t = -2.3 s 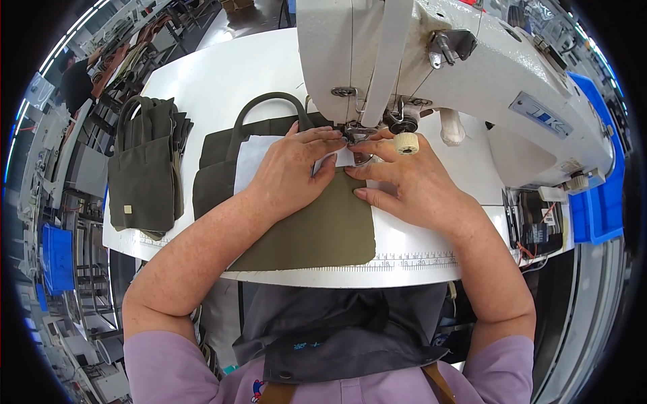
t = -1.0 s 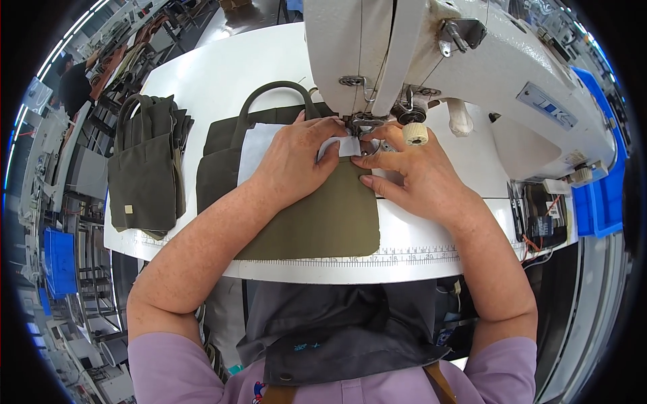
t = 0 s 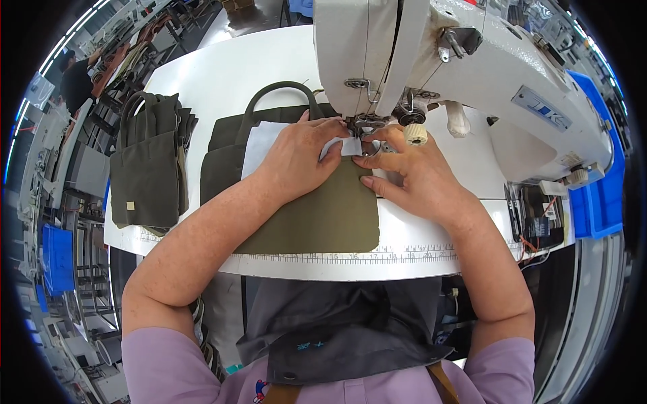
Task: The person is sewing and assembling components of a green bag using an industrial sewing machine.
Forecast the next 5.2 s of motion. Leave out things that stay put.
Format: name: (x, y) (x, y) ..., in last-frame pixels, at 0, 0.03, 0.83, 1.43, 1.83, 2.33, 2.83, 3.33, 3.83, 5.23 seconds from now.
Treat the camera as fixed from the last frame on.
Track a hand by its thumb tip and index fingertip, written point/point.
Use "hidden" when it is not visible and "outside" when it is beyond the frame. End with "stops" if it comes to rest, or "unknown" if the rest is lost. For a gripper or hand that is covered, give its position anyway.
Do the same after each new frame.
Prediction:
green bag panel with handle and lining: (295, 198) (295, 198) (296, 190) (282, 155) (277, 137) (300, 123) (296, 102) (295, 96) (292, 96) (235, 313)
left hand: (335, 144)/(342, 135) (335, 144)/(342, 135) (332, 139)/(344, 126) (343, 188)/(351, 164) (333, 168)/(345, 148) (323, 119)/(333, 107) (342, 160)/(348, 152) (344, 149)/(349, 142) (336, 146)/(341, 139) (289, 155)/(299, 221)
right hand: (370, 182)/(362, 164) (370, 182)/(362, 164) (369, 178)/(364, 158) (366, 179)/(365, 157) (364, 173)/(367, 150) (366, 174)/(362, 153) (367, 176)/(362, 154) (410, 126)/(403, 128) (404, 128)/(394, 140) (331, 330)/(326, 260)

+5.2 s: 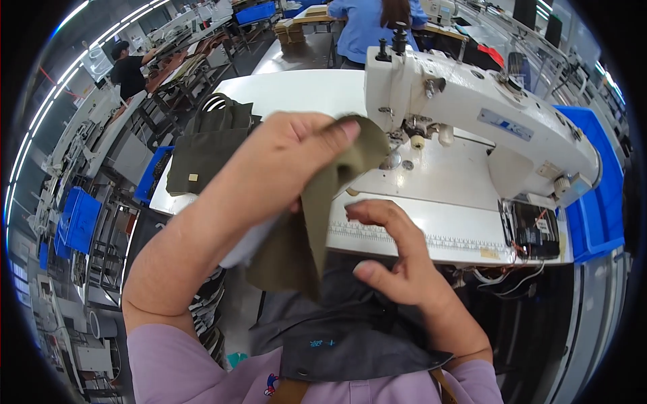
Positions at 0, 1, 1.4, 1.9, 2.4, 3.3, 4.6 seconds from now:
green bag panel with handle and lining: (298, 217) (356, 225) (358, 225) (358, 225) (361, 244) (359, 217) (350, 290)
left hand: (353, 126)/(349, 165) (378, 280)/(384, 261) (378, 268)/(381, 258) (376, 268)/(380, 262) (362, 221)/(359, 215) (338, 187)/(335, 174) (344, 193)/(356, 193)
right hand: (353, 267)/(356, 211) (395, 269)/(381, 277) (393, 268)/(384, 280) (388, 273)/(393, 281) (393, 263)/(391, 251) (384, 183)/(407, 150) (371, 223)/(369, 209)

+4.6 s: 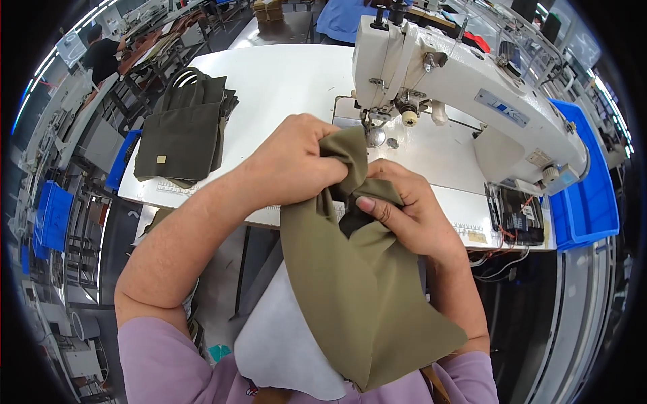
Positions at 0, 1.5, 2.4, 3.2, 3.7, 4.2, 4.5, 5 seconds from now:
green bag panel with handle and lining: (339, 278) (330, 288) (326, 181) (285, 192) stops
left hand: (330, 170)/(342, 171) (319, 184)/(331, 182) (349, 182)/(349, 184) (334, 228)/(345, 226) (334, 226)/(341, 224) (335, 228)/(341, 228) stops
right hand: (360, 203)/(357, 188) (355, 210)/(343, 211) (563, 375)/outside (510, 365)/(375, 379) (504, 369)/(382, 368) (493, 369)/(386, 358) (491, 365)/(396, 347) (481, 364)/(395, 343)

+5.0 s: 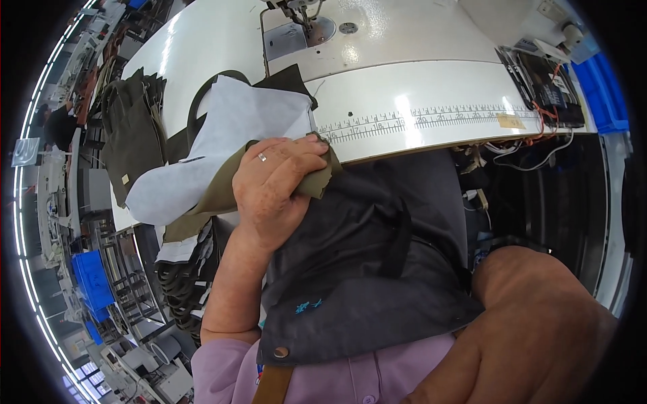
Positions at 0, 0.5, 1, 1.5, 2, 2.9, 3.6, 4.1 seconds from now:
green bag panel with handle and lining: (231, 149) (233, 146) (230, 146) (227, 145) (228, 150) (223, 157) (232, 133) (251, 125)
left hand: (316, 165)/(319, 162) (316, 161)/(319, 158) (305, 164)/(314, 143) (298, 166)/(315, 143) (301, 168)/(319, 145) (301, 157)/(313, 139) (305, 139)/(314, 128) (325, 159)/(323, 126)
right hand: outside/(366, 391) outside/(374, 378) outside/(397, 358) outside/(418, 342) outside/(430, 348) (349, 198)/(337, 173) (362, 174)/(352, 147) (464, 109)/(466, 86)

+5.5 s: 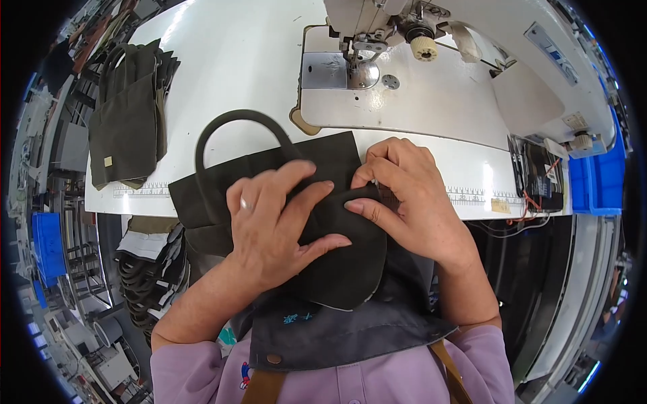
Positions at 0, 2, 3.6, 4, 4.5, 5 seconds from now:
green bag panel with handle and lining: (298, 212) (302, 209) (304, 234) (300, 215) (302, 200) (292, 198)
left hand: (338, 235)/(322, 191) (318, 226)/(286, 223) (338, 266)/(342, 256) (318, 262)/(336, 245) (310, 259)/(318, 233) (313, 256)/(324, 234)
right hand: (356, 206)/(363, 181) (379, 215)/(384, 181) (364, 203)/(357, 190) (360, 192)/(348, 182) (363, 174)/(347, 154) (367, 179)/(353, 163)

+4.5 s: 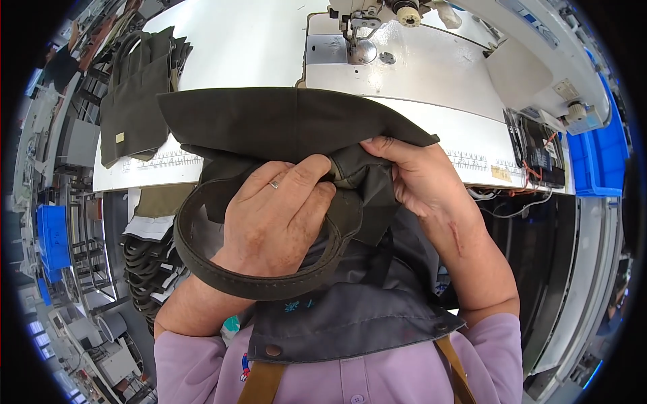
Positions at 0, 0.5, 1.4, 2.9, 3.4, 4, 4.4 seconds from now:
green bag panel with handle and lining: (308, 157) (299, 158) (289, 236) (320, 250) (342, 242) (342, 239) (275, 176)
left hand: (315, 213)/(323, 183) (318, 213)/(328, 186) (296, 243)/(281, 177) (288, 210)/(285, 189) (284, 230)/(303, 190) (285, 236)/(312, 202) (206, 194)/(216, 146)
right hand: (365, 135)/(350, 120) (369, 143)/(356, 130) (370, 328)/(325, 248) (332, 208)/(335, 148) (364, 159)/(353, 132) (360, 152)/(347, 126) (453, 80)/(438, 52)

